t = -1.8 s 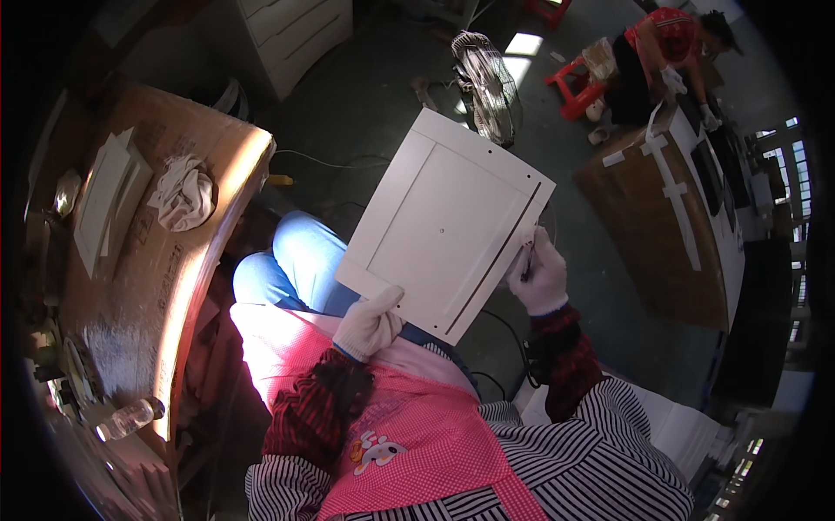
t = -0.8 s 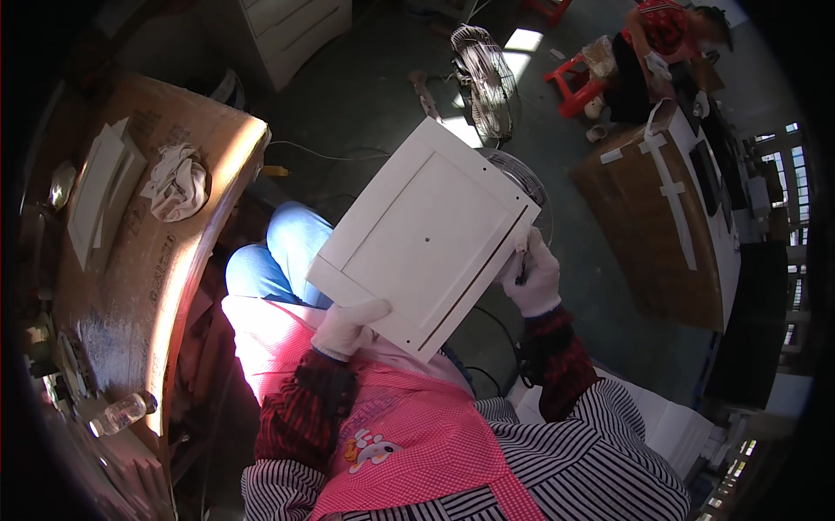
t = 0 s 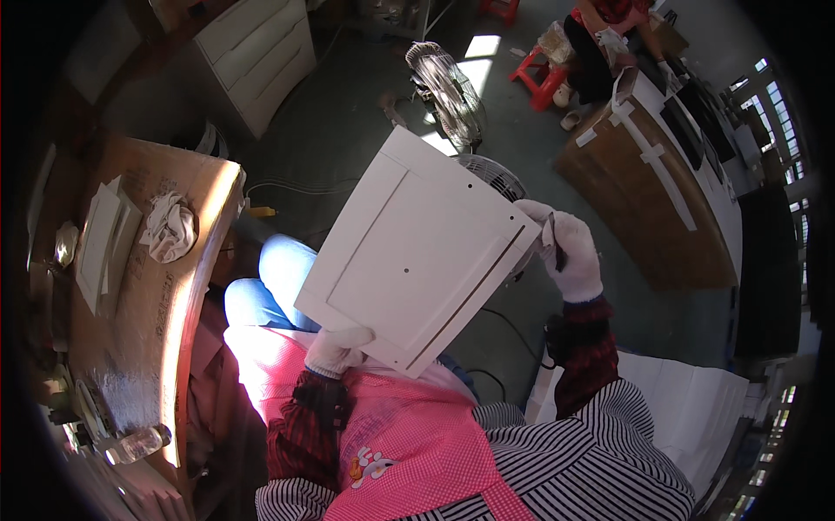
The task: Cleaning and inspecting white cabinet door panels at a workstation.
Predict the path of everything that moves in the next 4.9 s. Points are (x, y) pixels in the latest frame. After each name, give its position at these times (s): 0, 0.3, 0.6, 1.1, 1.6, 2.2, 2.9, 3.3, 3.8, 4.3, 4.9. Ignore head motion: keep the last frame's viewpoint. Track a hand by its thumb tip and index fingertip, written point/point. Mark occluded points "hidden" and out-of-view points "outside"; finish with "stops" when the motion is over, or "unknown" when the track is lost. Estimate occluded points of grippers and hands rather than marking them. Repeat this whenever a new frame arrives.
white cabinet door panel: (412, 254) (409, 254) (407, 259) (414, 261) (401, 264) (405, 279) stops
small dark scraper blade: (552, 238) (503, 231) (493, 227) (515, 221) (506, 201) (389, 226) (361, 234) (357, 224) (358, 247) (362, 227) (365, 264)
left hand: (366, 339)/(375, 310) (368, 335)/(371, 305) (364, 331)/(369, 297) (365, 327)/(371, 298) (269, 317)/(323, 294) (366, 320)/(377, 302) (366, 328)/(376, 307) (367, 329)/(377, 307) (366, 333)/(376, 310) (370, 334)/(380, 310) (371, 337)/(381, 304)
right hand: (566, 216)/(535, 232) (514, 227)/(499, 227) (506, 228)/(491, 235) (521, 218)/(510, 229) (509, 195)/(503, 210) (385, 231)/(390, 226) (370, 246)/(361, 233) (370, 247)/(354, 225) (375, 260)/(358, 238) (377, 245)/(362, 223) (382, 271)/(362, 260)

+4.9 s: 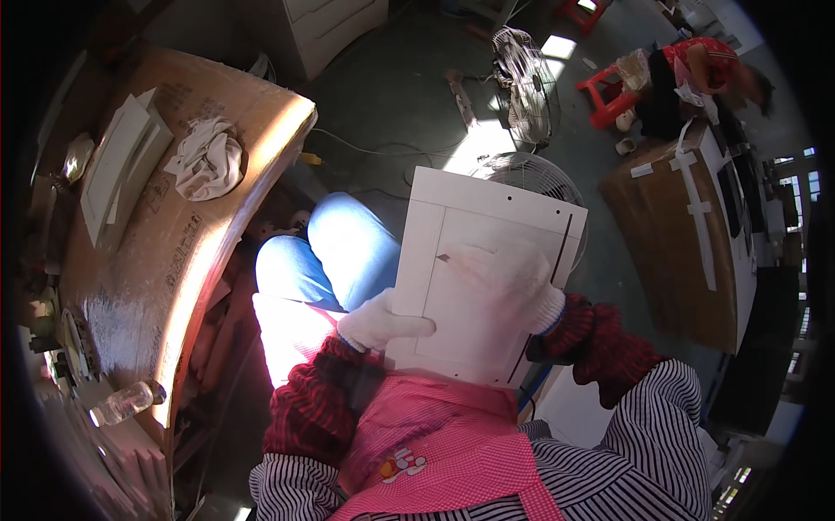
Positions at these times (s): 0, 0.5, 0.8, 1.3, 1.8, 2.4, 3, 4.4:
white cabinet door panel: (479, 277) (477, 276) (477, 276) (479, 275) (479, 275) (475, 277) (467, 285) (353, 306)
small dark scraper blade: (449, 259) (451, 353) (457, 349) (448, 225) (452, 232) (515, 219) (504, 238) (399, 191)
left hand: (428, 334)/(442, 299) (430, 330)/(442, 305) (432, 328)/(444, 304) (436, 332)/(450, 310) (436, 329)/(449, 310) (434, 332)/(442, 309) (429, 339)/(429, 319) (358, 371)/(348, 338)
right hand: (467, 271)/(447, 254) (444, 344)/(456, 327) (470, 347)/(472, 336) (443, 219)/(436, 202) (445, 232)/(429, 212) (514, 217)/(514, 198) (502, 254)/(508, 224) (398, 202)/(393, 174)

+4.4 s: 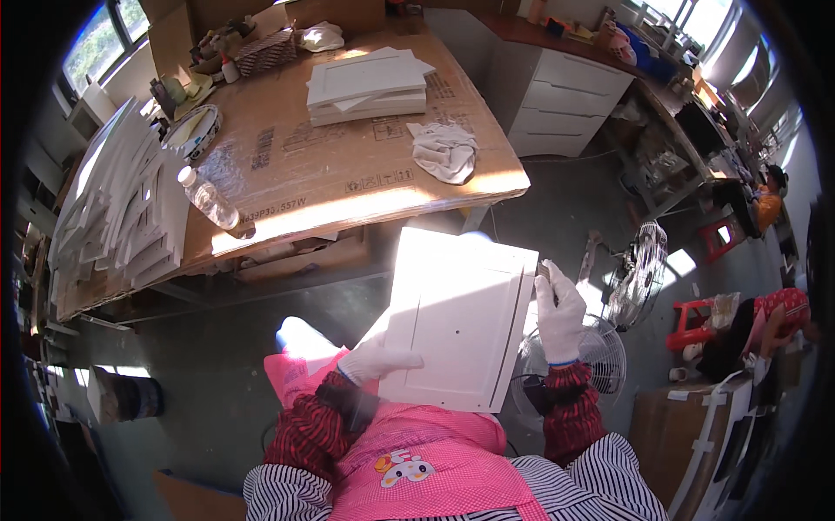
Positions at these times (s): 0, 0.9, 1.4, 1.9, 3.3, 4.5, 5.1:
white cabinet door panel: (457, 319) (338, 303) (290, 331) (291, 392) (152, 384) (83, 164) (85, 169)
small dark scraper blade: (545, 275) (448, 276) (393, 247) hidden hidden hidden hidden
left hand: (421, 361)/(429, 337) (332, 356)/(342, 343) (299, 377)/(315, 365) (297, 386)/(296, 379) (148, 387)/(156, 384) (84, 155)/(95, 168) (130, 304)/(134, 310)
right hand: (542, 280)/(547, 263) (437, 277)/(447, 284) (375, 254)/(384, 259) (344, 218)/(358, 210) (218, 371)/(240, 375) (263, 438)/(276, 445) (254, 415)/(267, 417)

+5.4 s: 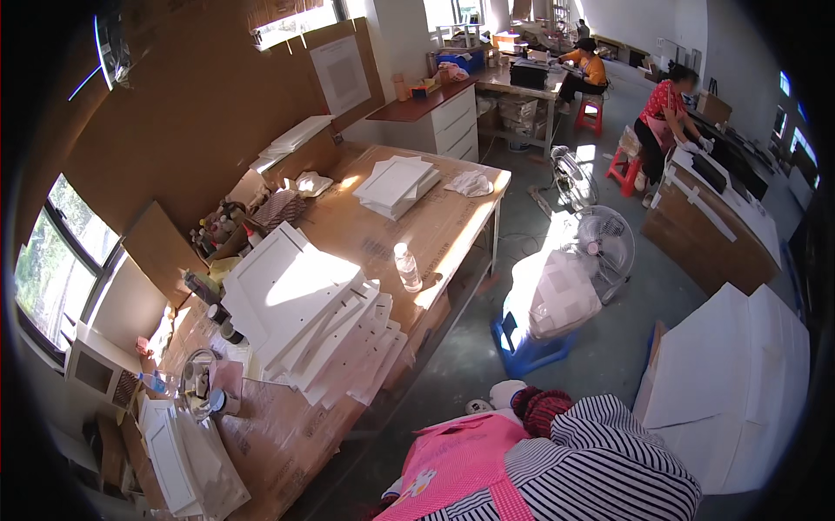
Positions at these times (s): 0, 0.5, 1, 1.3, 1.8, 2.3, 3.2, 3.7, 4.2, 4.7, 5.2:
small dark scraper blade: hidden hidden hidden hidden hidden hidden hidden hidden hidden (682, 209) (634, 279)
blue stool with taped cushion: (545, 310) (545, 310) (545, 310) (545, 310) (545, 310) (543, 303) (468, 441) (460, 500) (484, 429) stops
left hand: (411, 480)/(407, 483) (402, 478)/(399, 479) (421, 478)/(412, 487) (424, 488)/(411, 498) (440, 457)/(437, 462) (523, 310)/(508, 313) (424, 474)/(422, 484) outside (496, 473)/(496, 474) (545, 395)/(539, 406) (520, 384)/(516, 391)
right hand: (496, 401)/(500, 400) (517, 405)/(518, 403) (528, 415)/(527, 413) (536, 419)/(535, 418) (568, 329)/(566, 324) (591, 301)/(590, 308) (520, 426)/(520, 432) (471, 414)/(470, 409) (571, 267)/(563, 262) (678, 217)/(682, 205) (632, 277)/(631, 279)

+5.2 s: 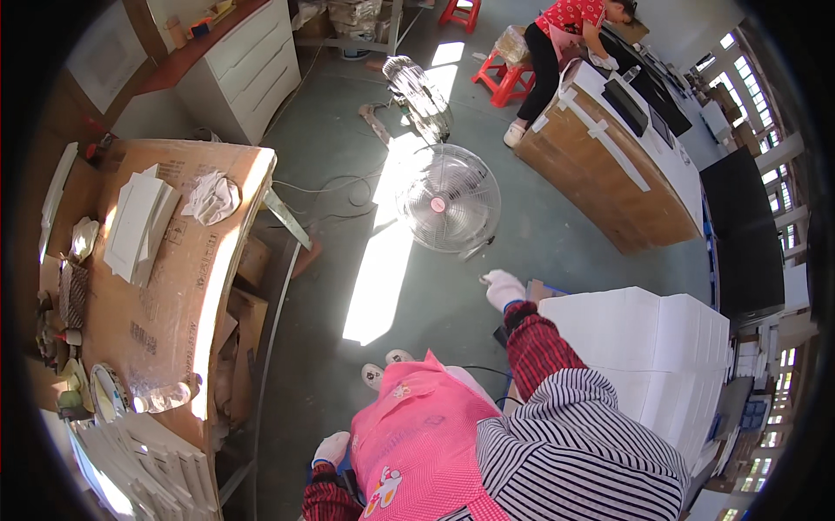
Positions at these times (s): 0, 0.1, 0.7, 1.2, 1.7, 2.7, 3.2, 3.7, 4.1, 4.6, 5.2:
small dark scraper blade: (484, 280) (457, 300) (491, 205) (466, 159) hidden hidden hidden hidden hidden hidden hidden
metal floor fan with pink hub: (446, 199) (446, 199) (446, 199) (438, 200) (443, 209) (429, 206) (422, 228) (399, 252) (399, 235) (414, 216) (410, 215)
left hand: (342, 440)/(342, 442) (336, 442)/(336, 444) (361, 395)/(360, 395) (378, 431)/(378, 437) (392, 429)/(390, 431) (390, 177)/(379, 176) (412, 214)/(403, 211) (395, 253)/(378, 250) (388, 226)/(371, 230) (422, 323)/(419, 333) (431, 352)/(431, 354)
right hand: (480, 279)/(479, 278) (463, 299)/(465, 298) (493, 207)/(489, 204) (467, 159)/(468, 159) (473, 159)/(475, 163) (450, 172)/(456, 181) (433, 215)/(445, 222) (408, 238)/(422, 240) (407, 202)/(418, 205) (431, 165)/(438, 169) (456, 184)/(465, 186)

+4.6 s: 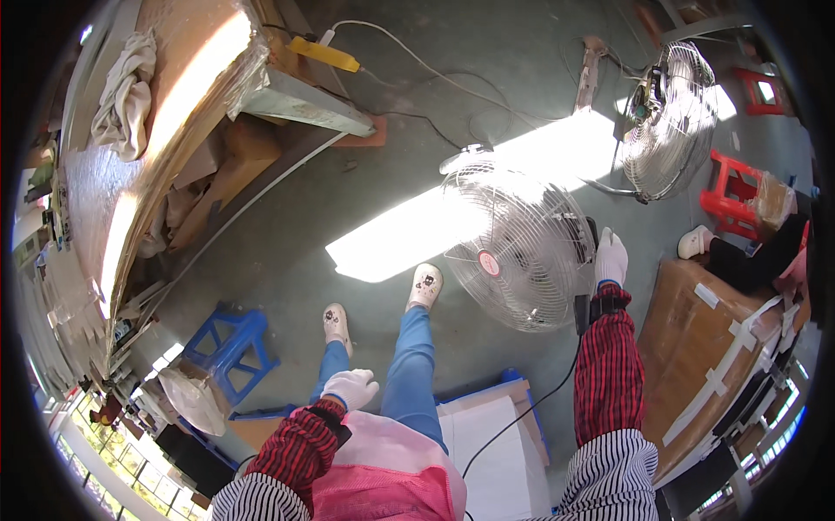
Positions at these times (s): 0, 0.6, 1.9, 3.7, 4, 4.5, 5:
small stack of white panels: (96, 66) (96, 66) (127, 35) (74, 358) (120, 411) (176, 436) (186, 452)
left hand: (375, 384)/(368, 379) (348, 423)/(351, 416) (74, 122)/(99, 125) (122, 471)/(130, 436) (159, 481)/(164, 449) (183, 474)/(187, 463) (193, 475)/(198, 467)
right hand: (599, 230)/(600, 235) (588, 292)/(593, 295) unknown

